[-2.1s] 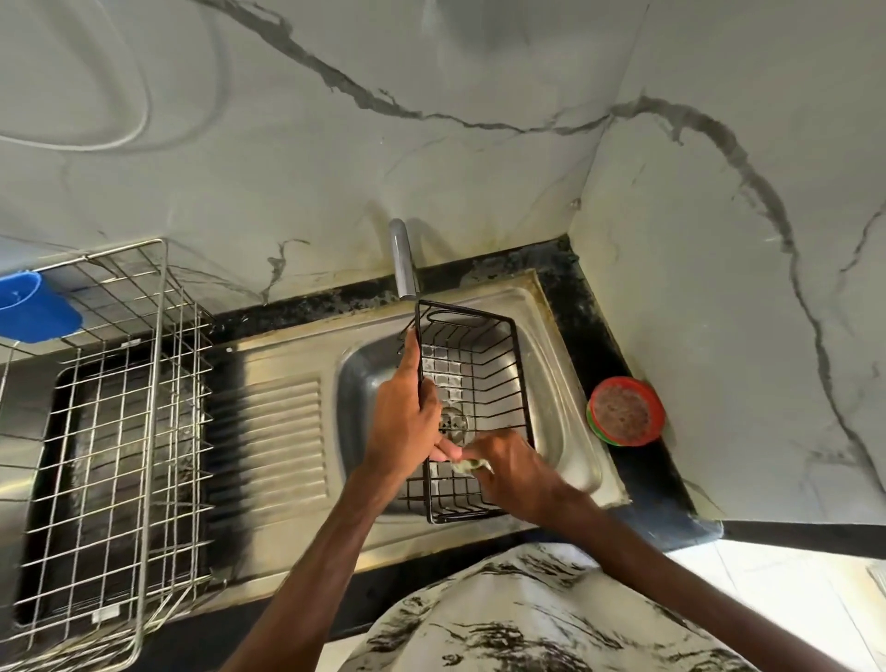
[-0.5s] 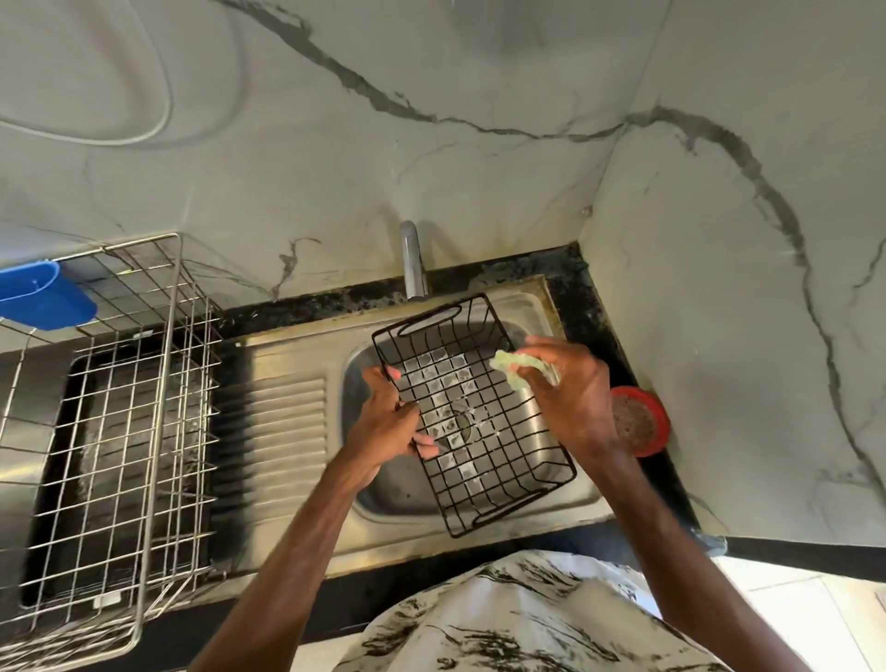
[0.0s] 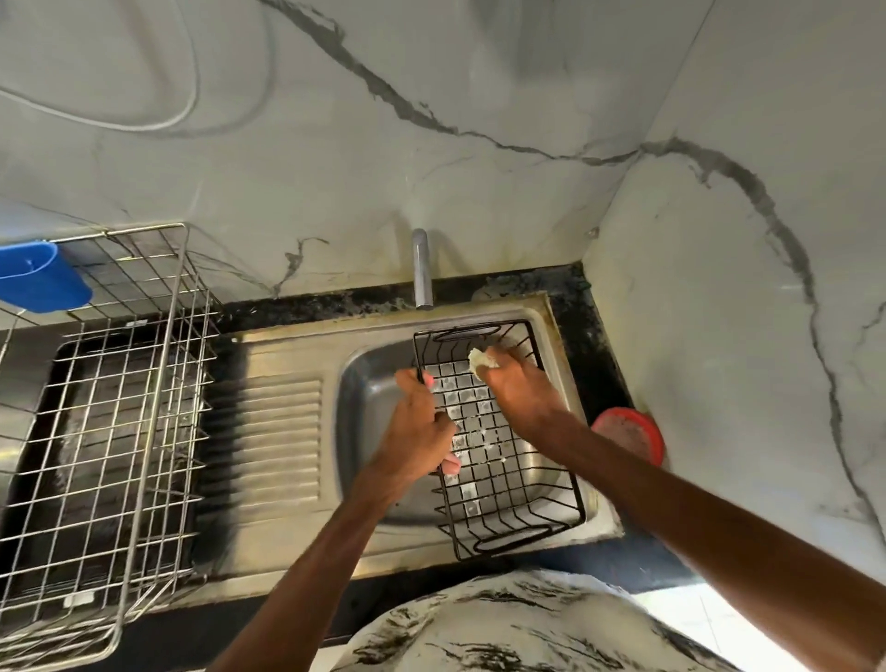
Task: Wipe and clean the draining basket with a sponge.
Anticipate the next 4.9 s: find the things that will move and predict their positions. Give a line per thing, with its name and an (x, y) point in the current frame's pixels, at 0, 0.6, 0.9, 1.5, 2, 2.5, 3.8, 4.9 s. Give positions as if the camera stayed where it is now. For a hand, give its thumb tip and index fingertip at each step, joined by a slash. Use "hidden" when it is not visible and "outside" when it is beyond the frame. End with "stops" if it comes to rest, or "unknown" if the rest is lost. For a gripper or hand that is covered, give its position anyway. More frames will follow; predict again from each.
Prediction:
black wire basket: (491, 436) (484, 417) (479, 400) (486, 392) (480, 385) (483, 374) (477, 408) (471, 433)
pale green sponge: (482, 360) (481, 367) (489, 442) (487, 472) (461, 473) hidden (530, 469) (480, 454)
left hand: (437, 418)/(437, 386) (431, 404)/(428, 372) (425, 393)/(423, 364) (434, 387)/(428, 356) (431, 383)/(429, 354) (431, 379)/(415, 347) (430, 412)/(414, 373) (445, 423)/(432, 370)
right hand: (500, 387)/(481, 363) (493, 403)/(481, 359) (512, 448)/(496, 436) (508, 462)/(491, 455) (465, 474)/(448, 470) (474, 480)/(472, 480) (545, 496)/(521, 471) (488, 463)/(475, 430)

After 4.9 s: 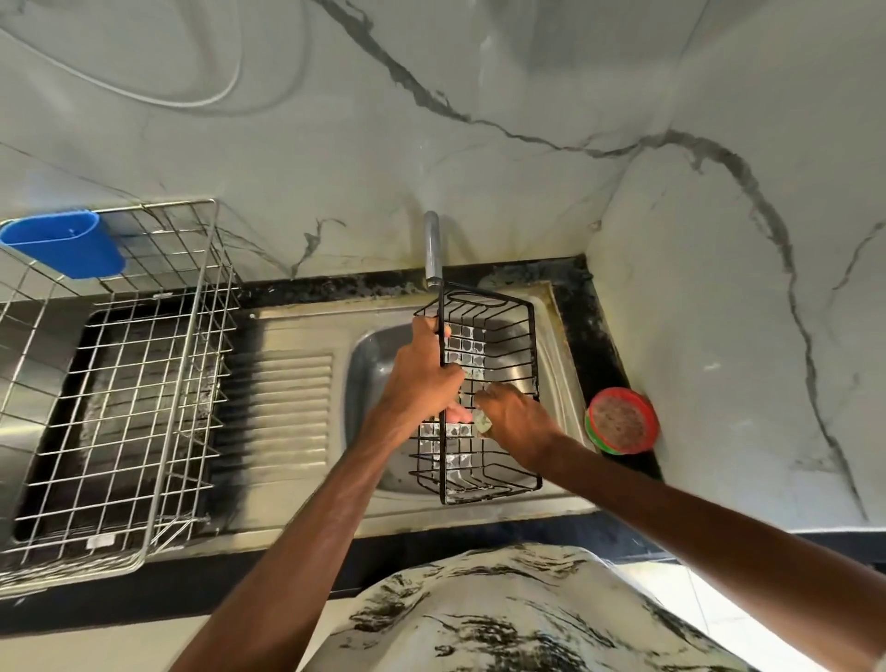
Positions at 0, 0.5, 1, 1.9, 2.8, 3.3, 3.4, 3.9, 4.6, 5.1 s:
black wire basket: (473, 388) (476, 389) (481, 393) (487, 407) (477, 396) (481, 379) (486, 377) (470, 365) (460, 367) (443, 371)
pale green sponge: (482, 420) (487, 427) (495, 403) (510, 359) (500, 402) (499, 415) (497, 404) (507, 418) (520, 444) (491, 443)
left hand: (450, 377)/(439, 331) (439, 380)/(444, 337) (447, 376)/(448, 336) (464, 389)/(464, 343) (457, 382)/(447, 333) (460, 372)/(449, 328) (460, 372)/(444, 325) (425, 359)/(420, 317) (411, 362)/(411, 328) (394, 370)/(394, 337)
right hand: (489, 428)/(477, 397) (494, 427)/(488, 416) (494, 410)/(496, 405) (521, 392)/(496, 368) (512, 437)/(500, 430) (510, 399)/(500, 393) (517, 409)/(498, 401) (537, 440)/(516, 436) (526, 427)/(499, 434) (510, 435)/(476, 427)

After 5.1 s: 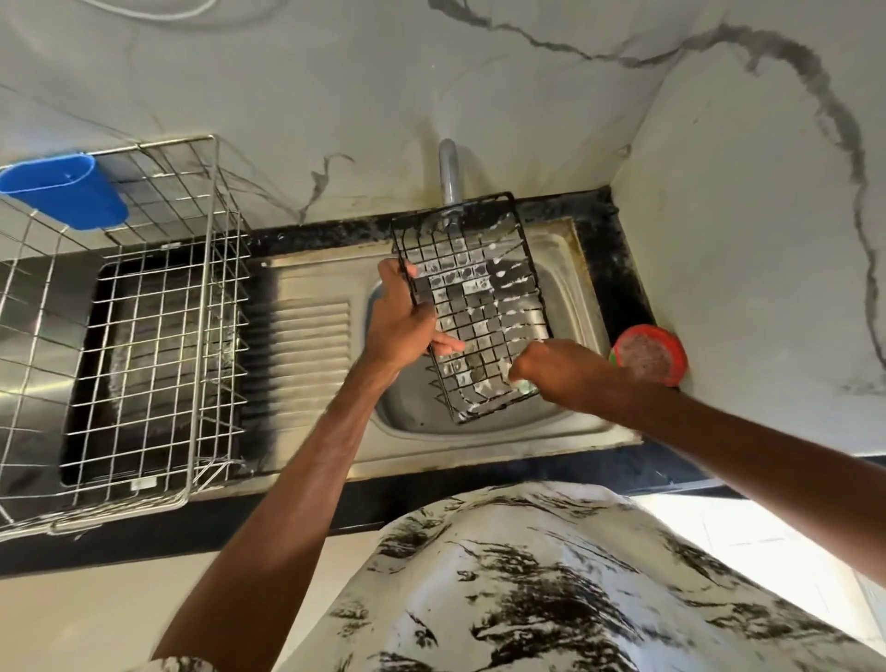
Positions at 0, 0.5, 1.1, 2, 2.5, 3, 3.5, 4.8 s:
black wire basket: (471, 308) (465, 298) (469, 294) (494, 349) (508, 358) (498, 350) (516, 362) (503, 356)
pale green sponge: (519, 381) (492, 376) (455, 380) (443, 325) (466, 321) (489, 283) (503, 291) (453, 271)
left hand: (419, 308)/(419, 274) (415, 304)/(408, 275) (416, 318)/(414, 290) (436, 336)/(432, 302) (455, 345)/(448, 298) (450, 345)/(440, 301) (480, 355)/(435, 291) (468, 343)/(449, 268)
right hand: (538, 372)/(502, 366) (543, 380)/(505, 373) (465, 371)/(452, 367) (446, 323)/(449, 313) (461, 322)/(451, 318) (492, 293)/(497, 276) (494, 293)/(508, 287) (446, 287)/(451, 282)

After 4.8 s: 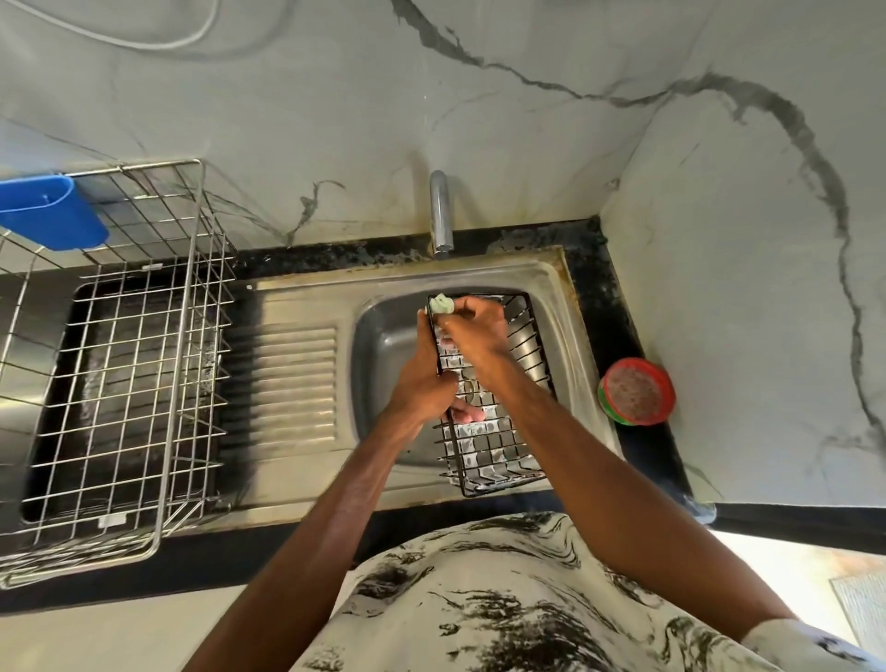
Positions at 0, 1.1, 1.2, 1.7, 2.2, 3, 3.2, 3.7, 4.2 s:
black wire basket: (491, 395) (475, 361) (477, 364) (478, 362) (485, 368) (496, 372) (472, 367) (487, 332) (498, 333)
pale green sponge: (442, 305) (498, 306) (497, 306) (491, 310) (496, 317) (477, 321) (484, 326) (417, 363) hidden
left hand: (456, 381)/(438, 304) (427, 359)/(414, 340) (425, 342)/(422, 343) (394, 343)/(414, 353) (405, 370)/(407, 336) (417, 358)/(426, 348) (404, 363)/(414, 346) (417, 337)/(417, 312) (430, 341)/(429, 314)
right hand: (435, 322)/(440, 316) (513, 313)/(506, 295) (509, 310)/(500, 295) (502, 317)/(493, 293) (516, 320)/(504, 299) (493, 318)/(474, 296) (503, 325)/(485, 302) (434, 384)/(405, 374) (432, 373)/(414, 369)

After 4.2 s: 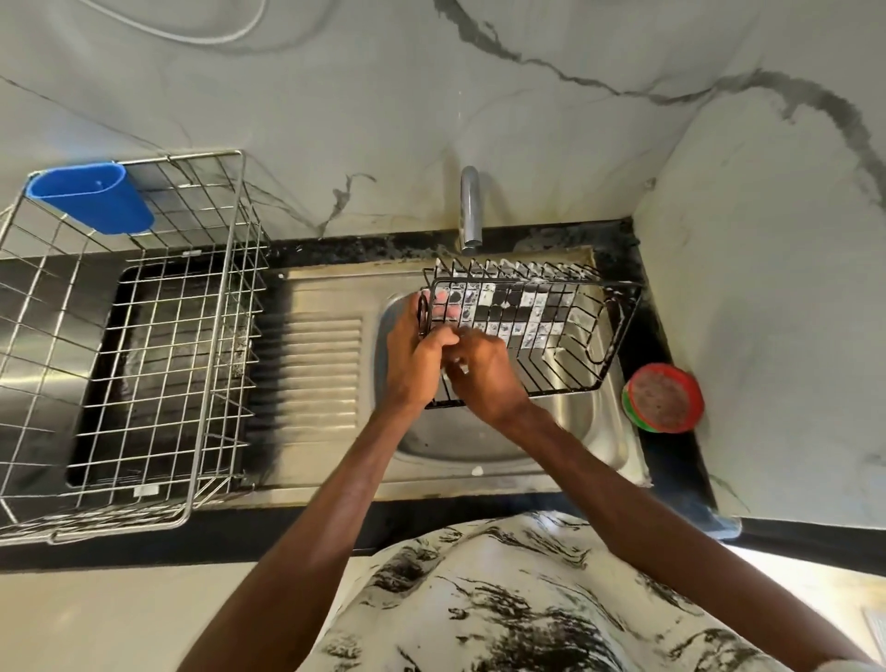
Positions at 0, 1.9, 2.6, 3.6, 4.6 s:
black wire basket: (523, 330) (504, 334) (491, 333) (496, 351) (486, 332)
pale green sponge: hidden (535, 371) (567, 343) (553, 331) (592, 267)
left hand: (455, 334)/(456, 308) (449, 332)/(443, 315) (460, 356)/(432, 309) (470, 355)/(444, 308) (426, 356)/(425, 317)
right hand: (455, 367)/(437, 361) (548, 394)/(529, 378) (586, 359)/(583, 322) (576, 347)/(574, 311) (599, 281)/(614, 252)

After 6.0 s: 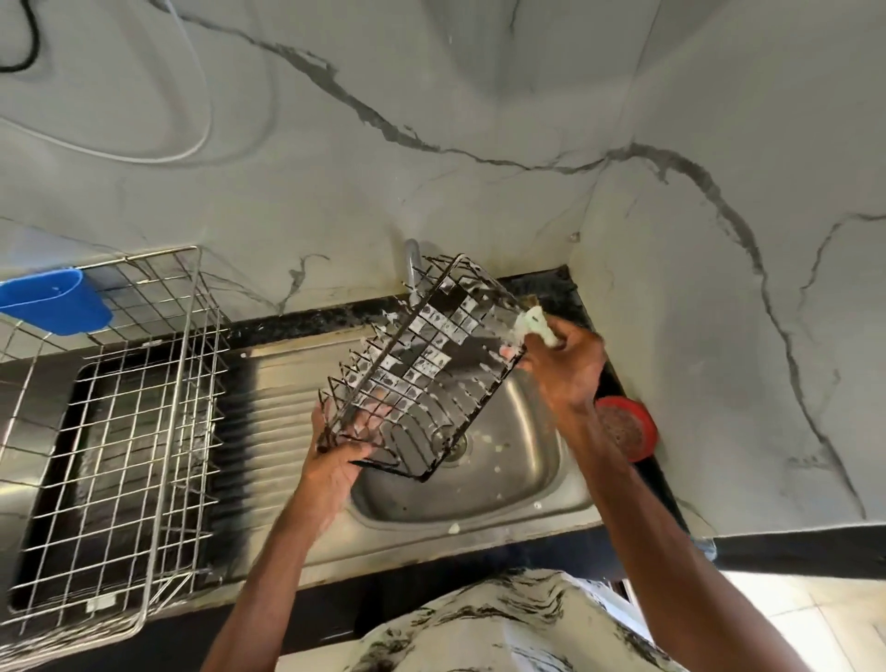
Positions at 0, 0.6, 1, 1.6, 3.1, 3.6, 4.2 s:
black wire basket: (422, 367) (442, 390) (439, 406) (427, 403) (399, 377) (413, 379) (404, 375)
pale green sponge: (533, 326) (488, 313) (486, 359) (483, 375) (486, 435) (462, 439) (486, 434)
left hand: (382, 455)/(364, 398) (381, 351)/(392, 362) (384, 382)/(404, 405) (373, 400)/(392, 401) (356, 420)/(369, 406) (366, 425)/(384, 409) (352, 416)/(367, 398)
right hand: (530, 336)/(533, 314) (492, 320)/(488, 287) (488, 367)/(492, 333) (490, 381)/(487, 358) (472, 448)/(464, 446) (442, 455)/(434, 457) (462, 448)/(458, 444)

